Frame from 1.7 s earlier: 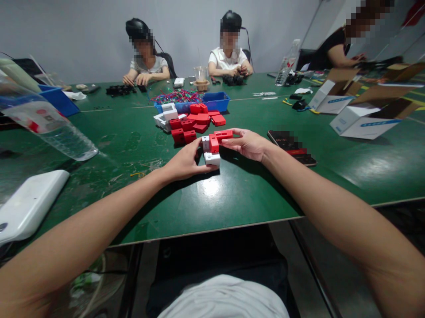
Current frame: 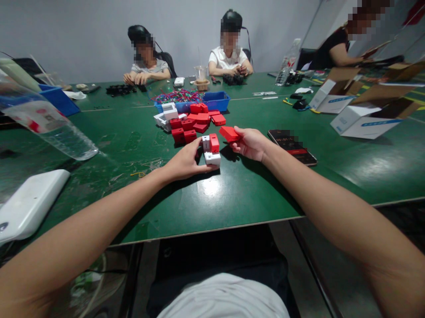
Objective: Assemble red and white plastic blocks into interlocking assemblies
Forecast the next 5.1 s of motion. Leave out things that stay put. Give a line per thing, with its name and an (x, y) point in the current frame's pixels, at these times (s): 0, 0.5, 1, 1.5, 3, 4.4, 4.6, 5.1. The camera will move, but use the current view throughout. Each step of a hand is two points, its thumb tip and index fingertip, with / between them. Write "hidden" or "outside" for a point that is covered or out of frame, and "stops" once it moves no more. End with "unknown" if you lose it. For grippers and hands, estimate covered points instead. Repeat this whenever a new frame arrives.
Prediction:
right hand: (233, 128)/(229, 133) (231, 126)/(229, 130) (224, 140)/(227, 133) (228, 146)/(227, 135) (224, 130)/(227, 129) (229, 129)/(225, 136) (228, 125)/(223, 136) (224, 120)/(222, 138)

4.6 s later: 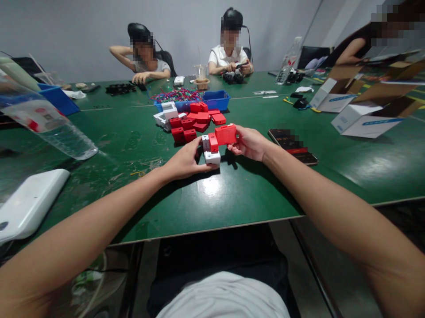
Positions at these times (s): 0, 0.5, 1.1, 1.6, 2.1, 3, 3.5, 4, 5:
red plastic block: (226, 134) (226, 134) (222, 129) (230, 128) (230, 132) (227, 128) (222, 131) (206, 144) (198, 139)
left hand: (216, 168)/(212, 141) (217, 168)/(210, 135) (217, 168)/(216, 138) (216, 168)/(211, 133) (216, 168)/(212, 134) (217, 168)/(212, 134) (217, 164)/(203, 131) unknown
right hand: (227, 123)/(223, 135) (224, 119)/(222, 137) (219, 134)/(217, 132) (226, 128)/(226, 129) (228, 127)/(225, 127) (224, 131)/(225, 121) (216, 138)/(214, 128) (206, 152)/(197, 145) (206, 158)/(200, 141)

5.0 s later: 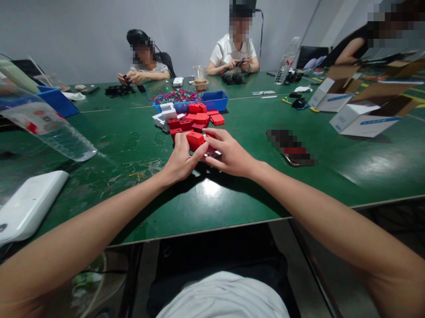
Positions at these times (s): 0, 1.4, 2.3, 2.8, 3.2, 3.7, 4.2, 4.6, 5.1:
red plastic block: (196, 140) (205, 144) (206, 144) (204, 150) (202, 148) (207, 154) (208, 153) (208, 152) (207, 149)
left hand: (205, 145)/(199, 139) (210, 152)/(205, 136) (209, 153)/(209, 136) (205, 143)/(200, 133) (212, 150)/(200, 132) (216, 167)/(207, 135) (216, 167)/(209, 139) (218, 166)/(208, 143) (218, 158)/(205, 146)
right hand: (204, 159)/(197, 142) (205, 169)/(197, 129) (208, 169)/(201, 128) (206, 172)/(199, 138) (205, 160)/(200, 131) (205, 163)/(202, 127) (205, 164)/(204, 135) (206, 161)/(202, 139) (205, 144)/(202, 140)

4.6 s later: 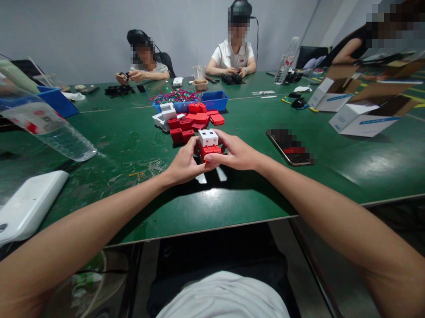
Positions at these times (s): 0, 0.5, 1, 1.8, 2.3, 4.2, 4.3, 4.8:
red plastic block: (208, 152) (207, 149) (213, 150) (209, 140) (216, 152) (200, 144) (200, 143) (204, 149)
red and white block assembly: (210, 147) (208, 146) (212, 150) (208, 138) (213, 144) (201, 144) (202, 144) (206, 146)
left hand: (218, 165)/(208, 142) (218, 158)/(205, 145) (219, 149)/(211, 141) (192, 117)/(205, 125) (215, 130)/(211, 133) unknown
right hand: (206, 160)/(202, 139) (205, 143)/(202, 140) (207, 132)/(205, 134) (202, 109)/(196, 122) (210, 121)/(196, 128) (195, 133)/(196, 130) (197, 128)/(196, 130) (200, 125)/(202, 129)

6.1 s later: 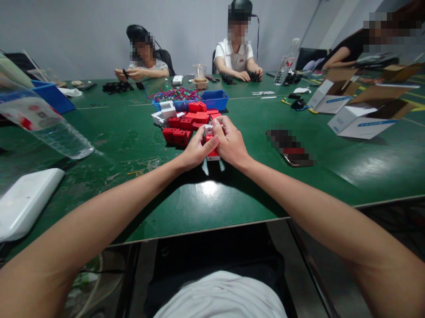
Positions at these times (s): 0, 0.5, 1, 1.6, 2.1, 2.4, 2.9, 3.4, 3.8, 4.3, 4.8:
red plastic block: (209, 148) (204, 142) (211, 143) (212, 156) (207, 152) (208, 155) stops
red and white block assembly: (211, 143) (206, 142) (209, 143) (208, 148) (206, 150) (207, 153) (209, 152) (209, 151) (210, 151) (207, 150) (206, 149)
left hand: (220, 136)/(218, 131) (200, 115)/(216, 127) (207, 123)/(207, 129) (219, 139)/(207, 135) (190, 118)/(202, 134) (191, 118)/(201, 136) (192, 116)/(203, 133) (193, 114)/(202, 132) (196, 115)/(203, 134) (193, 117)/(202, 137) (196, 127)/(200, 141)
right hand: (211, 119)/(211, 127) (205, 125)/(202, 130) (210, 118)/(203, 130) (210, 118)/(199, 135) (203, 125)/(191, 130) (199, 132)/(193, 132) (200, 132)/(192, 130) (202, 130)/(193, 128) (196, 139)/(196, 130) (197, 150)/(197, 133) (201, 160)/(188, 129)

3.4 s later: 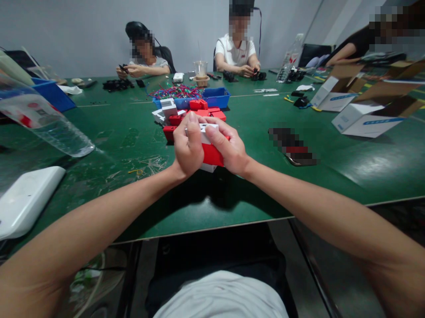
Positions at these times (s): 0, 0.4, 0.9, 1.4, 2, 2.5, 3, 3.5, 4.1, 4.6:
left hand: (195, 111)/(204, 129) (198, 111)/(205, 131) (195, 114)/(203, 135) (198, 124)/(202, 139) (195, 123)/(204, 137) (196, 123)/(204, 136) (196, 122)/(201, 136) (190, 120)/(205, 135) (186, 125)/(205, 136) (186, 123)/(205, 137)
right hand: (204, 127)/(195, 125) (198, 136)/(198, 127) (198, 148)/(198, 131) (203, 159)/(189, 126) (204, 158)/(190, 124) (205, 158)/(191, 123) (201, 159)/(193, 118) (202, 157)/(194, 143) (202, 158)/(201, 151) (202, 158)/(202, 152)

